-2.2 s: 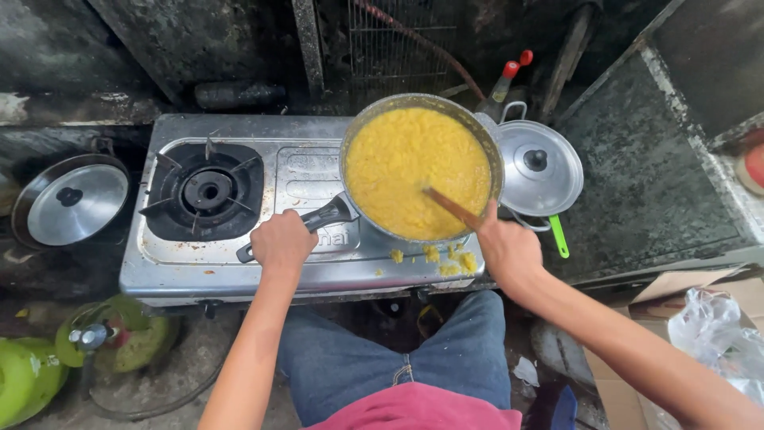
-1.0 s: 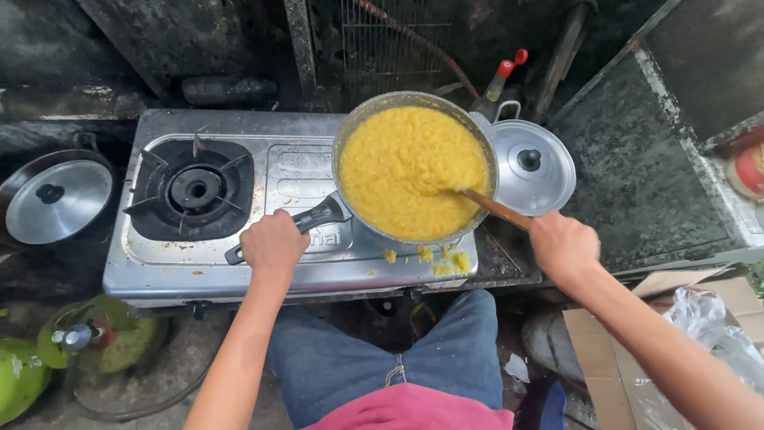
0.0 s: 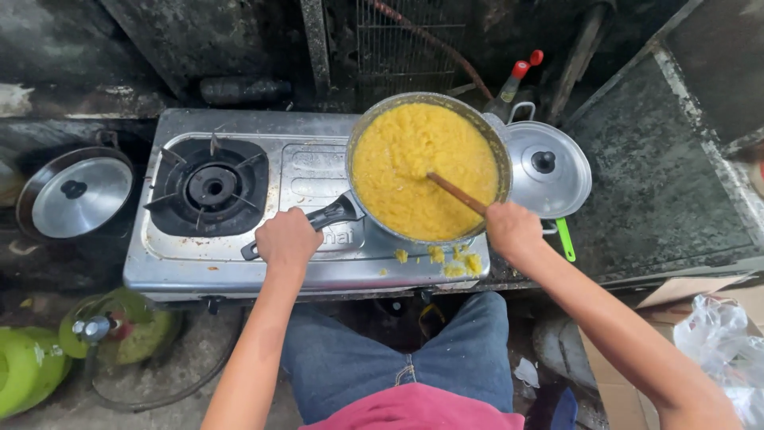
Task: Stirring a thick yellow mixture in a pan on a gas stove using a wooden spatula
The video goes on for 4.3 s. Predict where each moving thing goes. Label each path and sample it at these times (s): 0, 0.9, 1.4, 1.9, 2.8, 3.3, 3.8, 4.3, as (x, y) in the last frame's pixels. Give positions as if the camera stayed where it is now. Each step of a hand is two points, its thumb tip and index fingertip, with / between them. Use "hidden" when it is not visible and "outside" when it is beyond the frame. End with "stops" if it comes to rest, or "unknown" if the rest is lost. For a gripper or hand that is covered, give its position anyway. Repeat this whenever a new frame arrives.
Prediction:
wooden spatula: (458, 195) (518, 221) (508, 219) (507, 187) (524, 185) (492, 211) (526, 211) (452, 224)
left hand: (321, 231)/(297, 234) (315, 234)/(300, 237) (317, 234)/(297, 235) (316, 233)/(298, 233) (319, 235)/(297, 232) (323, 230)/(297, 235) (314, 234)/(296, 239) (299, 229)/(296, 236)
right hand: (498, 221)/(500, 224) (588, 256)/(610, 263) (583, 248)/(603, 251) (563, 212)/(570, 209) (588, 206)/(602, 214) (554, 244)/(567, 248) (586, 245)/(595, 232) (491, 280)/(498, 284)

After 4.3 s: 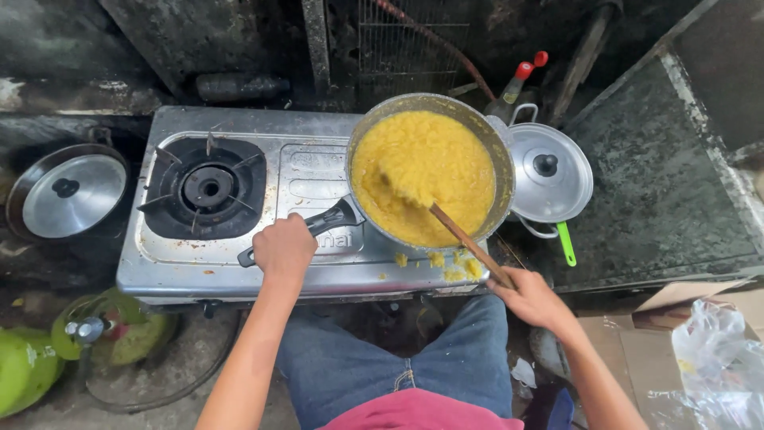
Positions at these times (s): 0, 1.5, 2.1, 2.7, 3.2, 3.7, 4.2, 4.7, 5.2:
wooden spatula: (454, 228) (500, 171) (552, 184) (491, 206) (549, 183) (511, 231) (463, 220) (542, 218) (487, 240)
left hand: (299, 231)/(295, 238) (307, 239)/(295, 239) (314, 239)/(293, 242) (312, 236)/(295, 238) (301, 238)/(295, 240) stops
right hand: (493, 285)/(499, 290) (549, 199)/(562, 198) (646, 216)/(662, 220) (525, 232)/(544, 227) (632, 211)/(670, 223) (569, 244)/(578, 237) (516, 280)/(539, 285) (645, 236)/(664, 245) (533, 266)/(547, 263)

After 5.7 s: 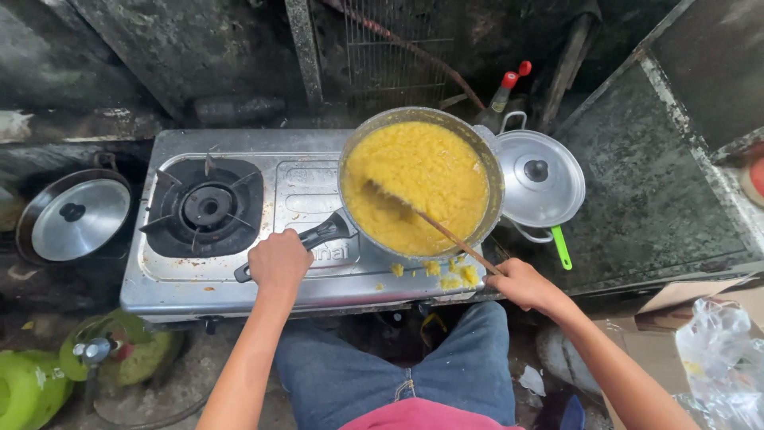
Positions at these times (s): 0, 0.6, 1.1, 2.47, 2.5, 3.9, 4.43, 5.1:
wooden spatula: (436, 225) (527, 232) (462, 245) (513, 193) (509, 191) (521, 206) (488, 191) (489, 213)
right hand: (489, 279)/(498, 293) (625, 270)/(642, 283) (501, 270)/(514, 275) (539, 212)/(578, 232) (530, 207)/(566, 223) (578, 235)/(591, 237) (527, 210)/(536, 202) (568, 225)/(577, 241)

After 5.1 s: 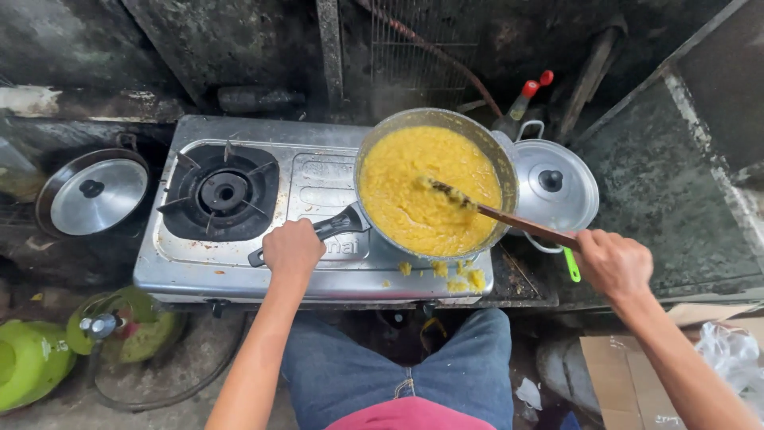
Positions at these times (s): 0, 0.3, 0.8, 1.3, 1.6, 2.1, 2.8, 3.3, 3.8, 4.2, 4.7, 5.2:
wooden spatula: (504, 217) (554, 216) (509, 201) (500, 200) (489, 210) (543, 187) (505, 184) (494, 207) (547, 206) (499, 243) (456, 231) (515, 236)
right hand: (583, 235)/(591, 252) (645, 244)/(668, 253) (559, 225)/(567, 226) (540, 221)/(552, 222) (540, 231)/(554, 239) (628, 219)/(641, 233) (545, 203)/(559, 196) (562, 229)/(575, 234) (623, 201)/(637, 217) (545, 263)/(559, 259) (501, 283)/(516, 301) (596, 281)/(608, 286)

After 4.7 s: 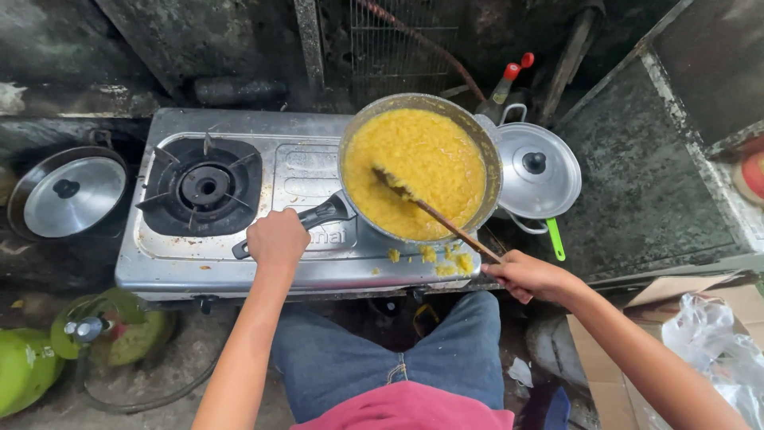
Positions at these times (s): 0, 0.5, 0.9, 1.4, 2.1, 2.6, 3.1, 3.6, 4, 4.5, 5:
wooden spatula: (439, 217) (496, 220) (491, 237) (447, 227) (538, 211) (479, 210) (452, 203) (509, 226) (522, 216) (484, 214) (468, 212)
right hand: (485, 267)/(499, 283) (576, 260)/(588, 264) (564, 250)/(570, 264) (500, 275)/(506, 282) (633, 238)/(641, 240) (514, 233)/(528, 231) (492, 256)/(498, 272) (557, 273)/(564, 274) (559, 242)/(583, 236) (508, 248)/(522, 222) (521, 263)/(517, 250)

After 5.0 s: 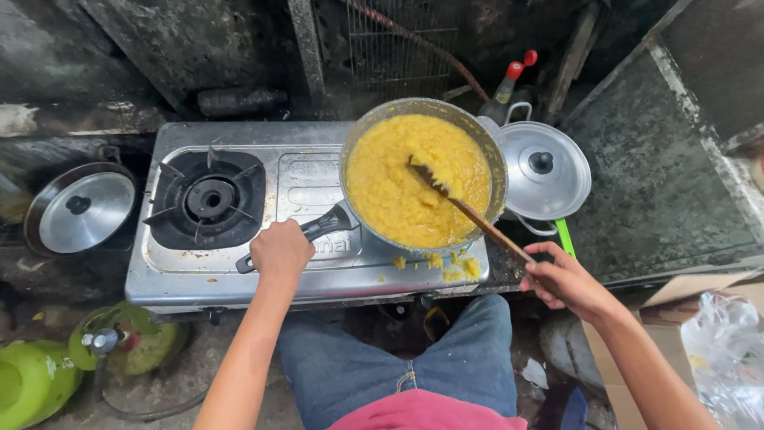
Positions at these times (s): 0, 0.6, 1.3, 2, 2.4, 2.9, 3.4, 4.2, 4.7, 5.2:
wooden spatula: (473, 214) (477, 210) (479, 225) (470, 224) (541, 220) (476, 229) (480, 220) (498, 191) (492, 195) (478, 198)
right hand: (528, 265)/(525, 252) (518, 273)/(523, 271) (545, 255)/(546, 255) (504, 290)/(536, 298) (623, 266)/(668, 281) (519, 262)/(528, 268) (528, 277)/(533, 291) (542, 224)/(552, 218) (520, 219)/(541, 214) (537, 225)/(549, 228)

